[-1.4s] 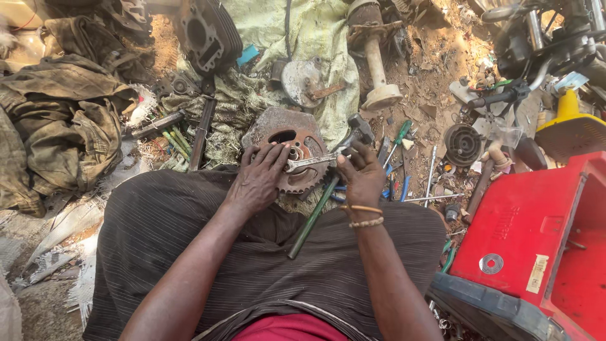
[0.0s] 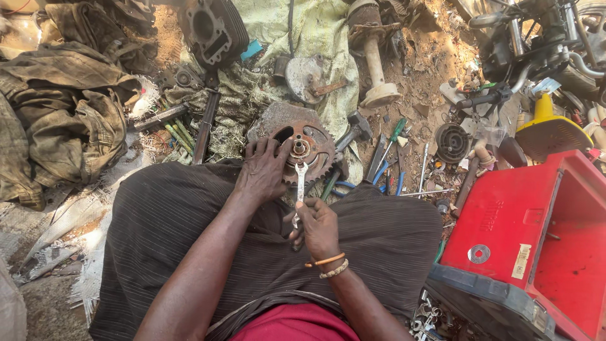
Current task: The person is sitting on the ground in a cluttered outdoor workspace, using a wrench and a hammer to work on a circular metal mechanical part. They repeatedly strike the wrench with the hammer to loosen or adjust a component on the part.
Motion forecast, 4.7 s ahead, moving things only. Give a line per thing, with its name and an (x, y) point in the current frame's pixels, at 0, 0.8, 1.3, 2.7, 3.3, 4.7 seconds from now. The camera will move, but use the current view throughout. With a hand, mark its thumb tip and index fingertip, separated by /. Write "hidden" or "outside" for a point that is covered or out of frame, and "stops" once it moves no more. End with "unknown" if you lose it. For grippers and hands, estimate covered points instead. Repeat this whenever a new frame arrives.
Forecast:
silver open-ended wrench: (300, 194) (321, 185) (348, 144) (336, 183) (339, 146) (304, 183)
left hand: (285, 188)/(289, 138) (278, 172)/(292, 142) (277, 172)/(294, 139) (282, 179)/(291, 146) (290, 175)/(291, 144) (290, 183)/(290, 144)
right hand: (301, 204)/(300, 206) (325, 193)/(330, 187) (361, 136)/(363, 142) (341, 186)/(343, 186) (345, 135)/(354, 133) (300, 193)/(294, 198)

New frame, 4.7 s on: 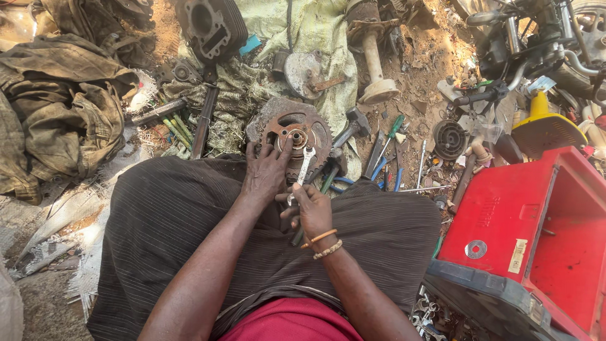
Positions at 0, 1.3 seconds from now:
left hand: (287, 176)/(288, 137) (275, 167)/(289, 137)
right hand: (298, 186)/(291, 191) (311, 189)/(305, 192)

